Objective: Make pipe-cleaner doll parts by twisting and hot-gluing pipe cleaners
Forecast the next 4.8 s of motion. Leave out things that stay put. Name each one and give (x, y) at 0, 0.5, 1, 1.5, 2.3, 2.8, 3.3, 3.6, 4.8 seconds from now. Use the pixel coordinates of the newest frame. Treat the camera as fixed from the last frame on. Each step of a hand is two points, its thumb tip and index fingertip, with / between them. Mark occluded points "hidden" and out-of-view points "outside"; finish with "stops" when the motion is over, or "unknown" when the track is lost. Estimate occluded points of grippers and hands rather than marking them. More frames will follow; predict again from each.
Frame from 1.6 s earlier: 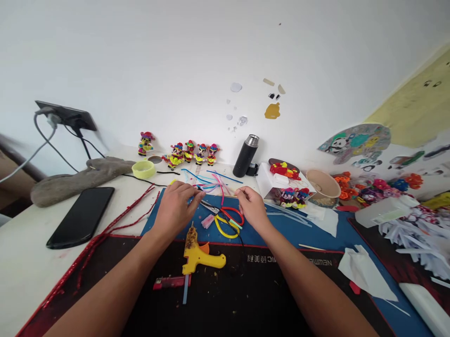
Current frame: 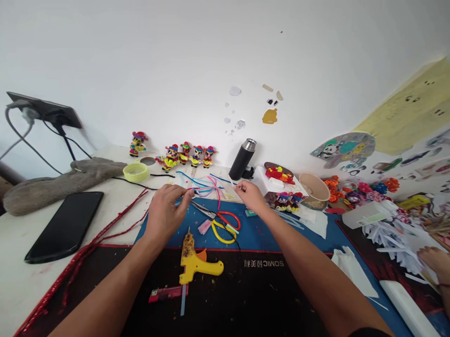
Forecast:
long blue pipe cleaner: (193, 180) (193, 180) (193, 180) (193, 180) (193, 180) (193, 180) (193, 180) (193, 181) (230, 170)
left hand: (192, 190)/(191, 198) (190, 188)/(188, 197) (184, 187)/(183, 191) (177, 183)/(176, 179) (162, 176)/(159, 171) (164, 177)/(162, 172) (167, 178)/(166, 174) (167, 178)/(167, 176) (176, 180)/(176, 177)
right hand: (235, 186)/(235, 190) (223, 193)/(223, 193) (232, 184)/(233, 191) (237, 191)/(239, 196) (233, 186)/(234, 191) (229, 188)/(229, 192) (208, 184)/(208, 184) (202, 186)/(202, 184) (230, 175)/(228, 183)

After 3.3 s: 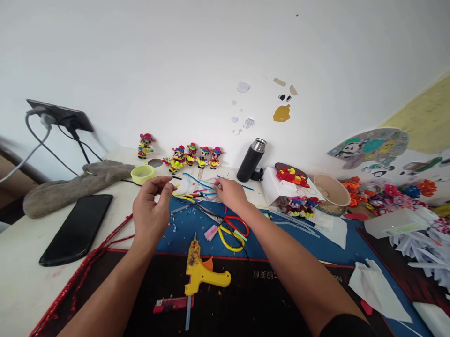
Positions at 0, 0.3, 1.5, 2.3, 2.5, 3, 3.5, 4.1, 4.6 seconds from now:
long blue pipe cleaner: (200, 183) (200, 182) (239, 174) (237, 227) (232, 233) (228, 226) (227, 217) (230, 232) (220, 252)
left hand: (172, 183)/(171, 179) (172, 184)/(173, 181) (181, 186)/(181, 182) (223, 221)/(223, 225) (220, 218)/(219, 220) (217, 211)/(214, 211) (217, 208)/(213, 209) (220, 214)/(216, 218) (220, 217)/(215, 211)
right hand: (215, 186)/(215, 187) (209, 188)/(209, 186) (237, 179)/(235, 187) (233, 219)/(234, 235) (227, 228)/(230, 243) (232, 220)/(223, 230) (234, 219)/(229, 218) (229, 221)/(231, 232) (218, 234)/(221, 243)

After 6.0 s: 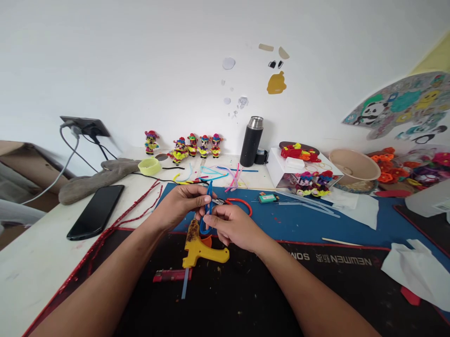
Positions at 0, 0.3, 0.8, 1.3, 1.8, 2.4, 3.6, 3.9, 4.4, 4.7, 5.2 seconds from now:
long blue pipe cleaner: (207, 212) (207, 211) (207, 211) (205, 213) (208, 223) (209, 230) (212, 231) (214, 233) (216, 233) (213, 235) (211, 201)
left hand: (215, 203)/(213, 201) (216, 204)/(212, 202) (216, 205)/(215, 201) (215, 205)/(208, 204) (219, 209)/(210, 214) (224, 215)/(214, 220) (226, 217)/(219, 223) (226, 218)/(220, 224) (223, 211)/(220, 221) (225, 213)/(221, 220) (213, 191)/(203, 200)
right hand: (200, 217)/(210, 228) (200, 217)/(210, 228) (199, 219)/(209, 229) (200, 217)/(207, 228) (219, 192)/(219, 201) (214, 198)/(217, 205) (215, 198)/(214, 205) (216, 198)/(213, 204) (217, 197)/(218, 206) (215, 197)/(216, 207) (218, 194)/(212, 200)

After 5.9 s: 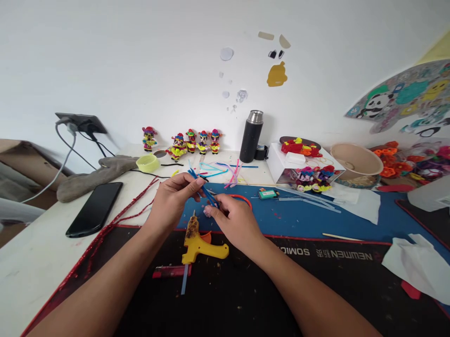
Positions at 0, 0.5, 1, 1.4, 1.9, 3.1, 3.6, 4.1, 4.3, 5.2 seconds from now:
long blue pipe cleaner: (205, 189) (203, 187) (201, 186) (199, 186) (197, 187) (197, 184) (194, 181) (208, 192) stops
left hand: (205, 180)/(200, 190) (201, 178)/(196, 188) (200, 177)/(195, 187) (200, 176)/(195, 185) (192, 172)/(190, 174) (199, 181)/(201, 183) (198, 177)/(194, 184) (206, 185)/(203, 187) (209, 189)/(205, 191) (210, 190)/(206, 195)
right hand: (206, 207)/(207, 207) (207, 201)/(208, 206) (207, 203)/(209, 217) (207, 204)/(205, 217) (205, 204)/(202, 219) (210, 197)/(211, 218) (209, 197)/(207, 211) (211, 198)/(212, 199) (212, 199)/(211, 197) (209, 199)/(213, 206)

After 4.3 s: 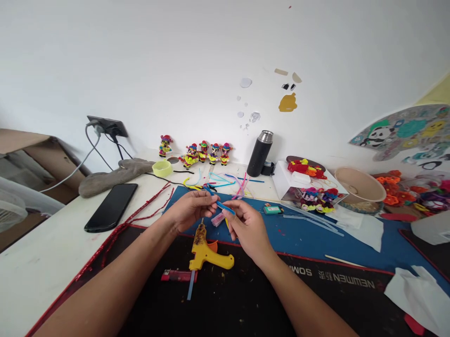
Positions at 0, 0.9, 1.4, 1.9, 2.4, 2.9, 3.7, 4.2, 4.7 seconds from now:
left hand: (220, 199)/(217, 201) (223, 201)/(218, 205) (226, 212)/(217, 212) (227, 212)/(224, 208) (227, 208)/(220, 207) (228, 205)/(219, 205) stops
right hand: (223, 209)/(222, 207) (222, 209)/(223, 216) (223, 209)/(225, 220) (224, 208)/(226, 222) (226, 205)/(227, 218) (219, 214)/(220, 216) (220, 214)/(220, 222) (222, 214)/(224, 225) (223, 206)/(220, 223)

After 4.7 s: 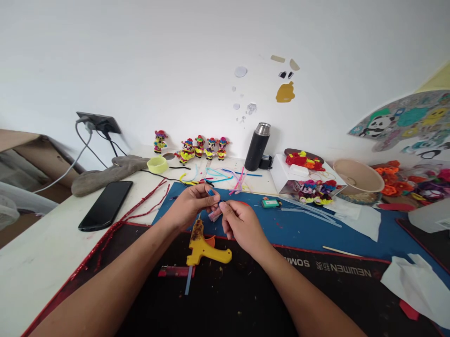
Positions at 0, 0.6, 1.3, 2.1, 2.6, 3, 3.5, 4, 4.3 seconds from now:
left hand: (224, 198)/(215, 198) (216, 193)/(210, 194) (221, 196)/(213, 197) (220, 195)/(212, 194) (220, 194)/(214, 194) (217, 193)/(211, 197) (219, 191)/(215, 195) (223, 199)/(222, 201) (221, 197)/(218, 199)

